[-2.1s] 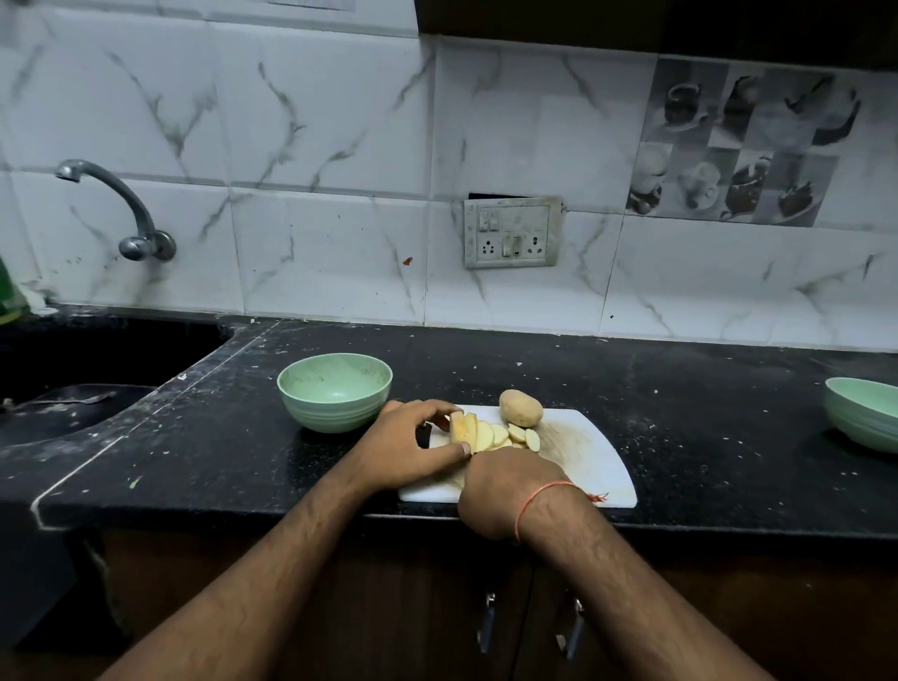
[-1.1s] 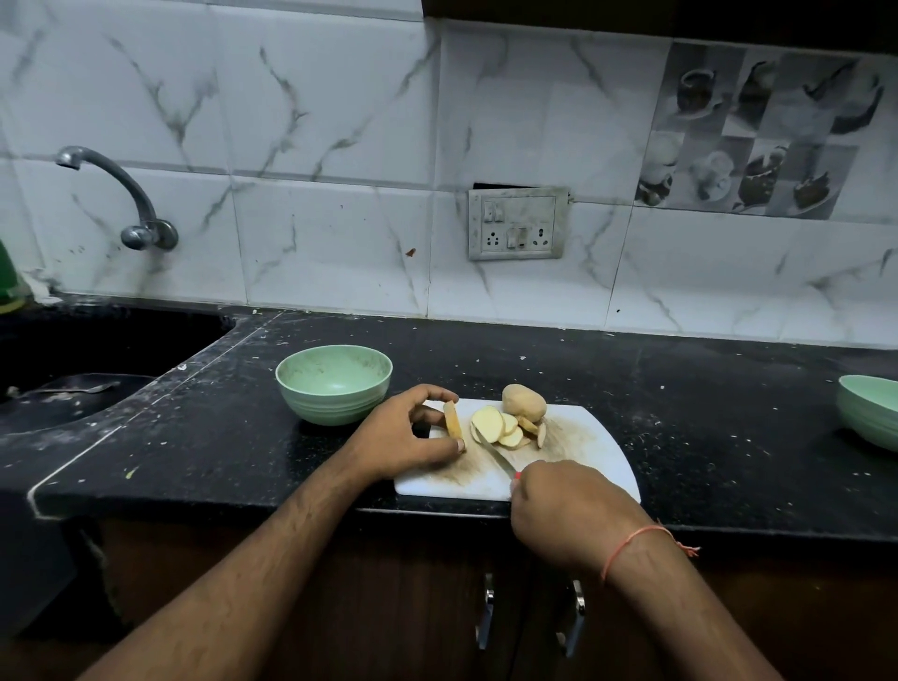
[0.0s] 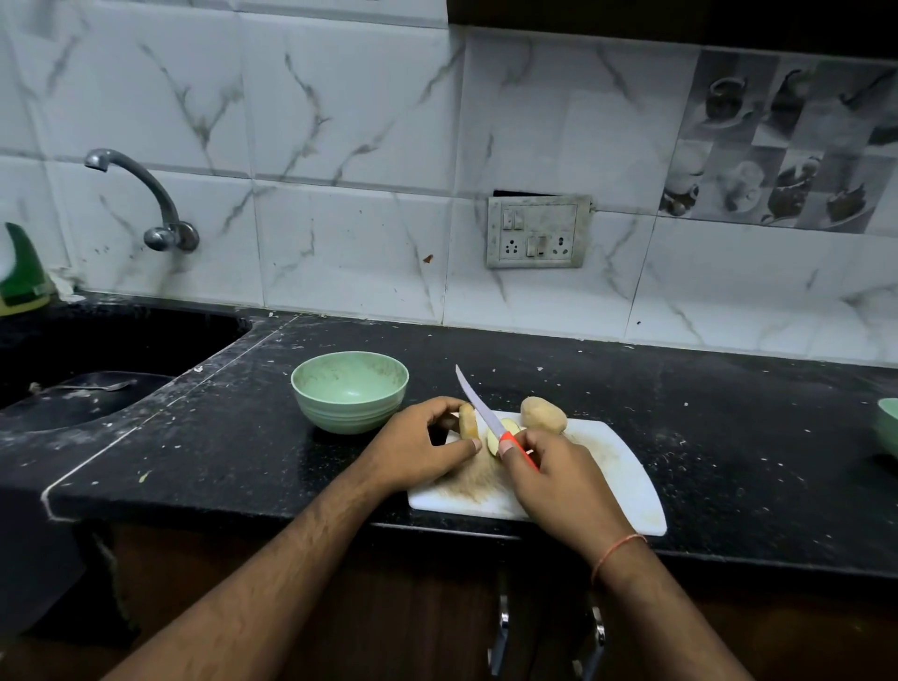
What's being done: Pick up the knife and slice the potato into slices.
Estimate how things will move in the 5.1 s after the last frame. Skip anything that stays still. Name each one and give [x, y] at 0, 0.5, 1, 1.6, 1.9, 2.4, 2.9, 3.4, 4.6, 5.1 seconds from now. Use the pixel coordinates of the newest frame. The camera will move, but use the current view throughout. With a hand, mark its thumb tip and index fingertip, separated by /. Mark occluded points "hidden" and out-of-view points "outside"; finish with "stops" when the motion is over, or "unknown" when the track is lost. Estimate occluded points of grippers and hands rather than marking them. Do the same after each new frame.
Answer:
knife with orange handle: [492, 421] [506, 414] [507, 414] [507, 414] [505, 418] [503, 422] [503, 423] [492, 443] [487, 437] [478, 433]
partly sliced potato: [467, 423] [461, 432] [462, 446] [463, 437] [459, 430] [468, 425] [468, 425] [464, 432] stops
left hand: [476, 448]/[475, 416] [462, 455]/[484, 410] [475, 462]/[474, 419] [485, 455]/[471, 400] [472, 459]/[457, 382] [472, 436]/[475, 407] [473, 432]/[469, 409] [471, 421]/[469, 408] [444, 424]/[442, 423] [443, 410]/[441, 421]
right hand: [506, 437]/[511, 467] [517, 435]/[512, 458] [521, 435]/[513, 458] [522, 434]/[512, 458] [518, 439]/[516, 465] [516, 443]/[514, 467] [516, 441]/[514, 464] [504, 467]/[505, 487] [495, 461]/[495, 472] [486, 468]/[485, 470]

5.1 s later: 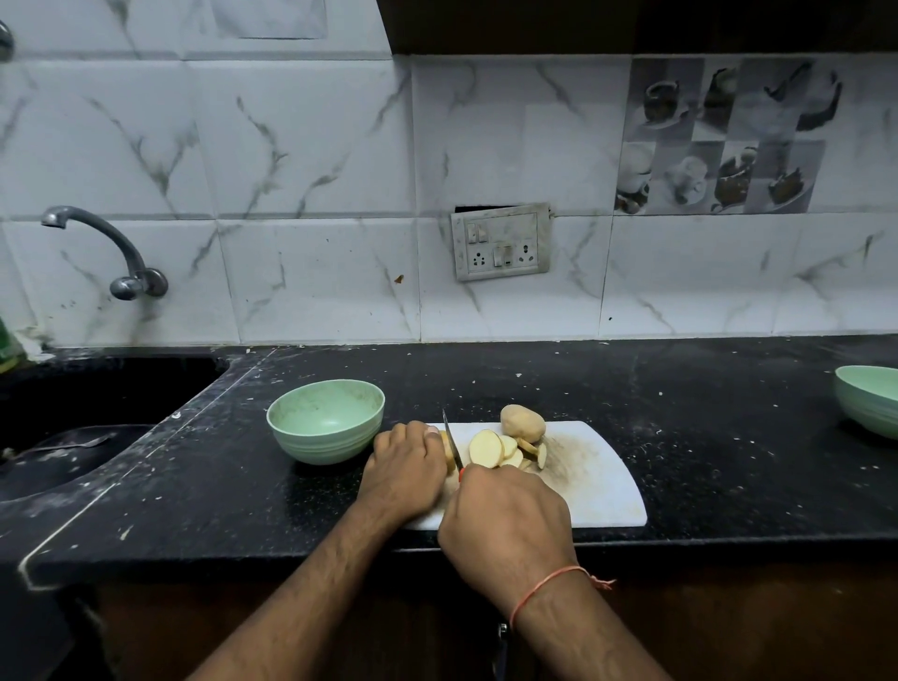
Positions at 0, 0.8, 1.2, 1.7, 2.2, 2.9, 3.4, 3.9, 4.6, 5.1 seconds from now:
knife with orange handle: [455, 449] [448, 451] [446, 459] [451, 477] [471, 460] [447, 445] [448, 452] [446, 450] [471, 493] [509, 450]
partly sliced potato: [445, 451] [436, 454] [438, 453] [440, 457] [444, 458] [438, 451] [438, 453] [438, 451] [448, 458] [494, 447]
left hand: [422, 429]/[424, 439] [421, 428]/[422, 443] [419, 423]/[421, 442] [420, 428]/[421, 445] [420, 426]/[421, 447] [427, 433]/[422, 438] [429, 427]/[423, 442] [432, 432]/[425, 438] [436, 432]/[432, 428] [441, 451]/[442, 430]
right hand: [464, 483]/[465, 484] [465, 496]/[462, 486] [462, 499]/[459, 490] [464, 516]/[462, 507] [489, 491]/[491, 494] [462, 479]/[465, 473] [474, 492]/[466, 481] [468, 490]/[467, 482] [485, 513]/[489, 515] [530, 469]/[525, 486]

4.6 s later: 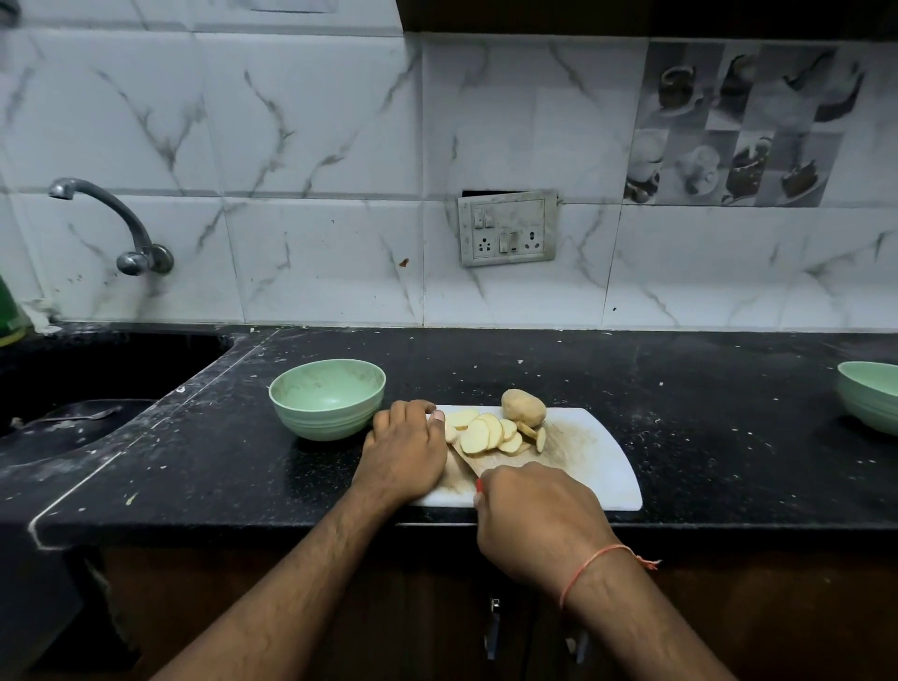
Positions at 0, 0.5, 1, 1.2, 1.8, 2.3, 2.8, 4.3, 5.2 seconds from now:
knife with orange handle: [469, 470] [508, 431] [539, 392] [554, 383] [568, 378] [505, 422] [463, 434] [498, 440] [486, 429]
partly sliced potato: [448, 431] [499, 420] stops
whole round potato: [523, 407] [523, 407] [523, 407] [523, 407] [507, 354] [418, 380] [421, 384] [457, 428] [455, 425]
left hand: [436, 412]/[433, 408] [441, 431]/[442, 412] [453, 419]/[454, 402] [494, 399]/[519, 374] [501, 332]/[513, 352] [390, 366]/[415, 368] [395, 369]/[418, 363] [463, 452]/[462, 394] [465, 441]/[457, 402]
right hand: [483, 490]/[486, 492] [528, 449]/[522, 466] [564, 417]/[544, 427] [576, 404]/[554, 397] [585, 397]/[563, 395] [530, 439]/[517, 443] [488, 467]/[481, 459] [518, 462]/[516, 465] [499, 458]/[498, 465]

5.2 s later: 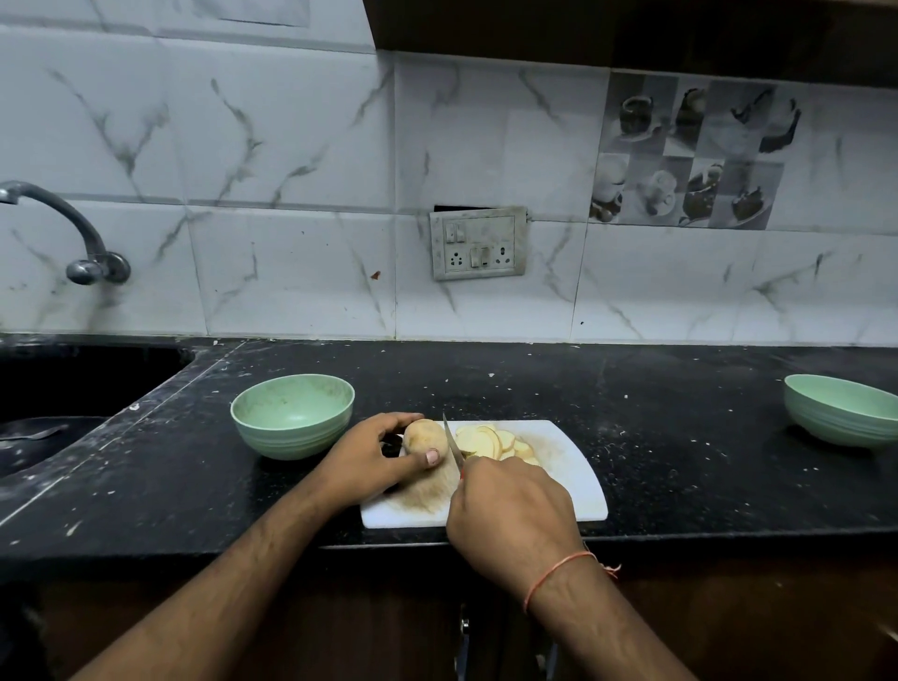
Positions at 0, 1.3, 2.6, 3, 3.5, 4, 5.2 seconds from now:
knife with orange handle: [455, 447] [446, 449] [444, 436] [437, 421] [434, 422] [443, 474] hidden
right hand: [468, 476]/[467, 482] [461, 491]/[458, 476] [460, 476]/[457, 468] [448, 464]/[446, 456] [443, 468]/[440, 456] [459, 509]/[456, 494] [445, 493]/[440, 476]

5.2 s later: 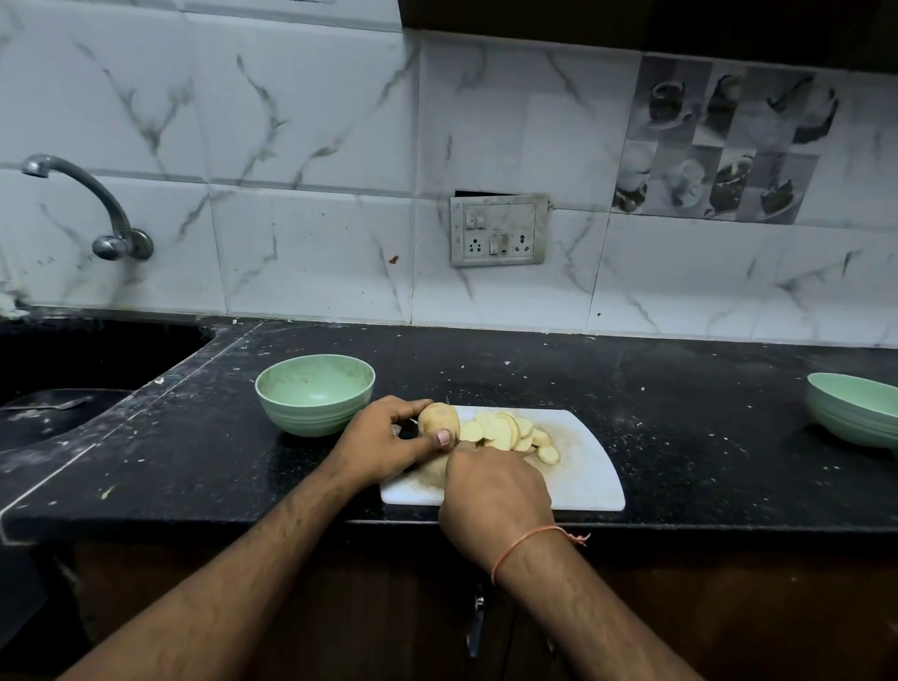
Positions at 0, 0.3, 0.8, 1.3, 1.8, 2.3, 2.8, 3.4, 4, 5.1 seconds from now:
knife with orange handle: hidden hidden [462, 459] [464, 417] [453, 409] [448, 425] [449, 438] [450, 453] [466, 458] [466, 458]
left hand: [448, 440]/[443, 407] [450, 444]/[442, 405] [446, 432]/[438, 404] [442, 434]/[439, 404] [443, 434]/[440, 405] [445, 435]/[441, 407] [443, 434]/[439, 405] [437, 422]/[430, 402] [444, 434]/[418, 404] [446, 438]/[436, 403]
right hand: [466, 474]/[460, 458] [461, 456]/[455, 446] [483, 493]/[477, 479] [481, 448]/[479, 452] [464, 445]/[462, 441] [462, 470]/[457, 452] [455, 447]/[454, 436] [478, 491]/[472, 474] [490, 485]/[484, 473] [486, 479]/[485, 475]

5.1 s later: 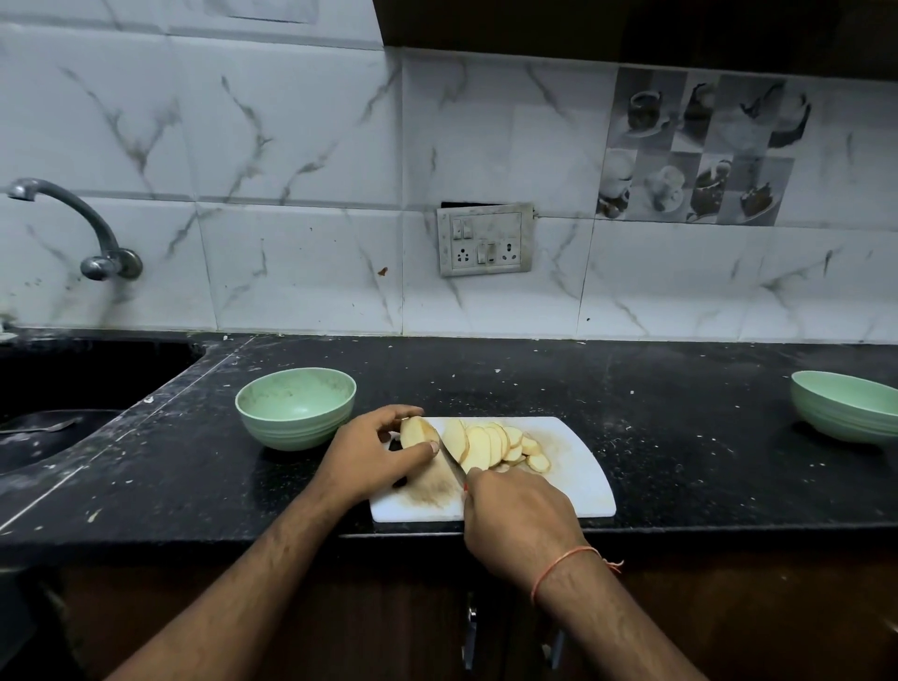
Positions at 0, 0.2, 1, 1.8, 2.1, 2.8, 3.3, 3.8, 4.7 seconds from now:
knife with orange handle: [455, 468] [457, 466] [446, 437] [431, 425] [438, 472] [435, 433] [425, 431] stops
right hand: [474, 488]/[473, 484] [475, 483]/[474, 481] [465, 466]/[460, 464] [446, 468]/[442, 457] [448, 507]/[445, 490] [449, 458]/[447, 465] [441, 480]/[437, 473] [436, 499]/[431, 478] [440, 453]/[441, 454]

